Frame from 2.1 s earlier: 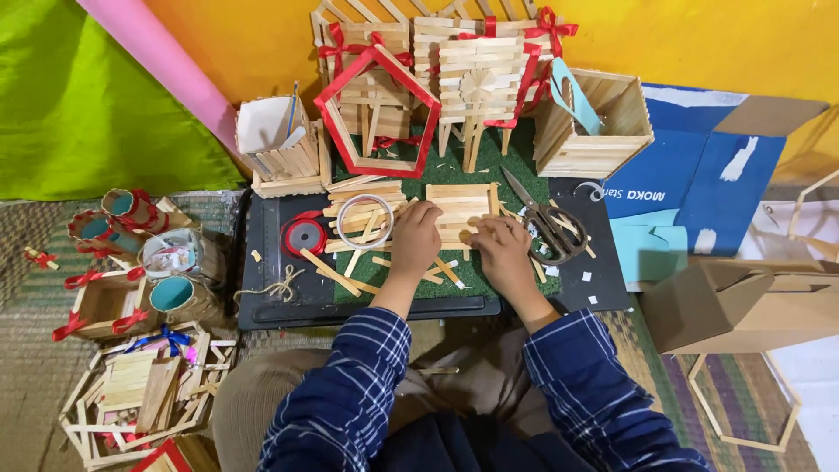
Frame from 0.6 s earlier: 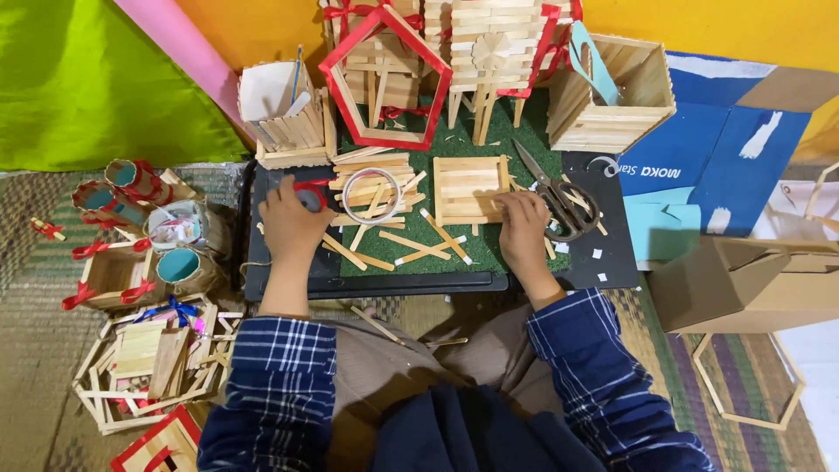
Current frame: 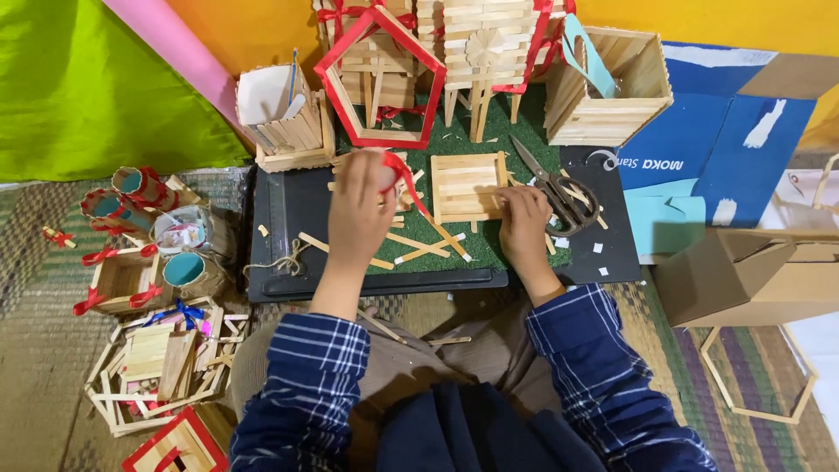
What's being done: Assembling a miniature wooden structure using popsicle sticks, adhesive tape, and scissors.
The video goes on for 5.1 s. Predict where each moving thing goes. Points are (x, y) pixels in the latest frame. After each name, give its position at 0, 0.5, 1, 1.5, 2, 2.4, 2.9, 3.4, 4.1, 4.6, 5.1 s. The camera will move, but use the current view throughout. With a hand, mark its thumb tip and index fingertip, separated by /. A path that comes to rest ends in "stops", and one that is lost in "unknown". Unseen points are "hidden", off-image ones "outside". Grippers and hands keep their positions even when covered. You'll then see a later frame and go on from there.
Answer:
red ribbon spool: (388, 172) (447, 199) (455, 206) (441, 217) (420, 213) (402, 199) (395, 196) stops
bunch of popsicle sticks with taped ends: (430, 244) (430, 244) (430, 244) (430, 244) (430, 244) (425, 241) (426, 243) (431, 248) (455, 228) (465, 225) (416, 257)
left hand: (389, 184)/(384, 153) (440, 216)/(464, 197) (439, 210)/(435, 185) (426, 217)/(437, 201) (409, 211)/(426, 201) (391, 200)/(407, 190) (384, 198)/(395, 187) (385, 198)/(392, 188) (378, 194)/(387, 182) (385, 197)/(392, 188) (385, 197)/(391, 187)
right hand: (501, 200)/(494, 191) (455, 212)/(457, 192) (473, 205)/(475, 194) (485, 211)/(483, 211) (494, 207)/(491, 208) (440, 253)/(444, 231) (449, 251)/(449, 235) (461, 249)/(456, 244) (455, 242)/(452, 237) (454, 235)/(444, 224) (418, 257)/(421, 241)

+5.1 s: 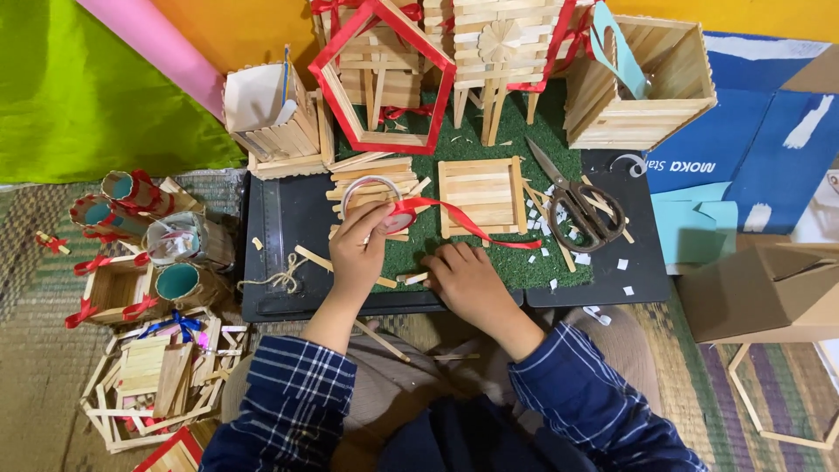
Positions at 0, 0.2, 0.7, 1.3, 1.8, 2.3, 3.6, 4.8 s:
red ribbon spool: (396, 218) (397, 218) (434, 245) (411, 231) (421, 200) (396, 199) (395, 196) (419, 222)
large metal scissors: (575, 203) (575, 203) (575, 203) (571, 206) (550, 211) (486, 284) (476, 283) (479, 281)
bunch of popsicle sticks with taped ends: (422, 277) (421, 276) (444, 274) stops
left hand: (387, 216)/(394, 205) (388, 216)/(398, 207) (428, 244)/(445, 237) (408, 230)/(420, 220) (415, 201)/(427, 189) (382, 198)/(389, 183) (385, 206)/(380, 196) (430, 237)/(426, 225)
right hand: (424, 279)/(428, 261) (423, 279)/(427, 255) (495, 220)/(481, 214) (570, 223)/(597, 212) (539, 234)/(575, 228) (488, 304)/(473, 311) (513, 290)/(455, 310) (494, 307)/(454, 297)

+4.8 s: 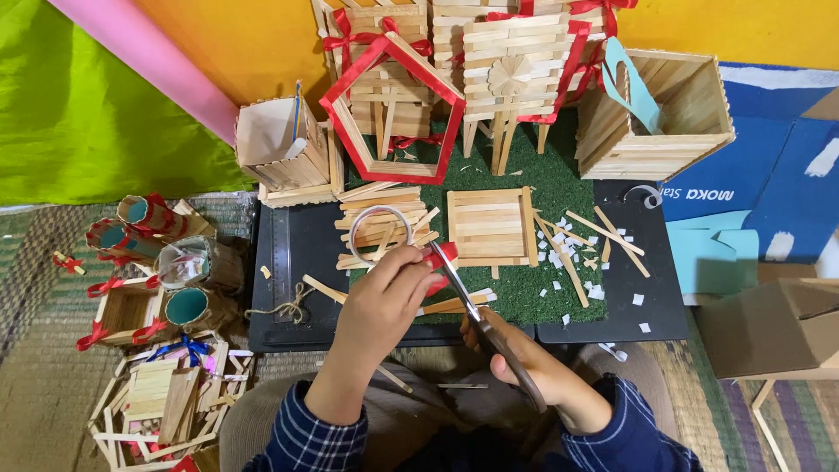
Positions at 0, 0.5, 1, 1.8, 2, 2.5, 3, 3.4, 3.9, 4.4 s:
red ribbon spool: (422, 266) (426, 265) (428, 263) (425, 255) (422, 254) (361, 224) (326, 231) (321, 241) (315, 254) (315, 254)
large metal scissors: (485, 325) (485, 323) (489, 324) (483, 321) (481, 320) (495, 301) (591, 245) (587, 245) (592, 258) (592, 258)
strip of red ribbon: hidden hidden hidden hidden hidden (434, 263) (434, 263) (434, 263) (445, 260) (461, 273)
left hand: (434, 276)/(430, 264) (447, 281)/(439, 264) (444, 276)/(438, 260) (441, 271)/(445, 257) (437, 269)/(442, 255) (373, 232)/(375, 232) (327, 234)/(329, 225) (344, 233)/(347, 215) (429, 240)/(428, 247) (435, 248)/(465, 246)
right hand: (500, 355)/(460, 334) (498, 351)/(456, 328) (511, 342)/(465, 338) (504, 344)/(463, 342) (502, 342)/(464, 342) (512, 316)/(475, 325) (579, 261)/(615, 255) (577, 263)/(610, 256) (529, 258)/(530, 238) (486, 256)/(475, 263)

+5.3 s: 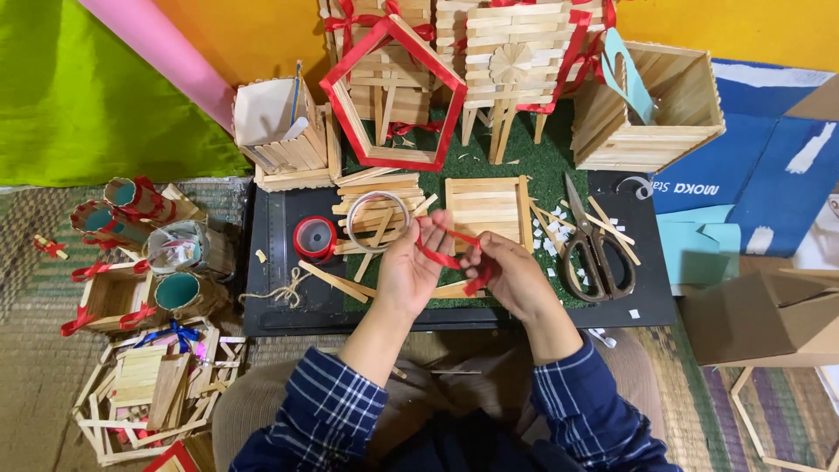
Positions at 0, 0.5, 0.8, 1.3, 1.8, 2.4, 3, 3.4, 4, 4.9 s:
strip of red ribbon: (455, 254) (469, 259) (473, 253) (464, 247) (468, 245) (471, 256) (459, 267) (462, 264) (474, 251) (458, 267)
left hand: (410, 217)/(425, 221) (426, 230)/(440, 235) (423, 233)/(440, 231) (424, 232)/(439, 220) (462, 246)/(470, 240) (470, 263)/(463, 267) (459, 280)/(451, 272) (453, 267)/(459, 267) (464, 255)/(455, 247) (469, 282)/(472, 264)
right hand: (484, 233)/(479, 251) (510, 225)/(503, 245) (510, 227)/(497, 237) (492, 238)/(484, 240) (477, 249)/(490, 243) (473, 257)/(473, 253) (462, 273)/(462, 271) (465, 265)/(462, 265) (481, 249)/(483, 249) (473, 271)/(471, 256)

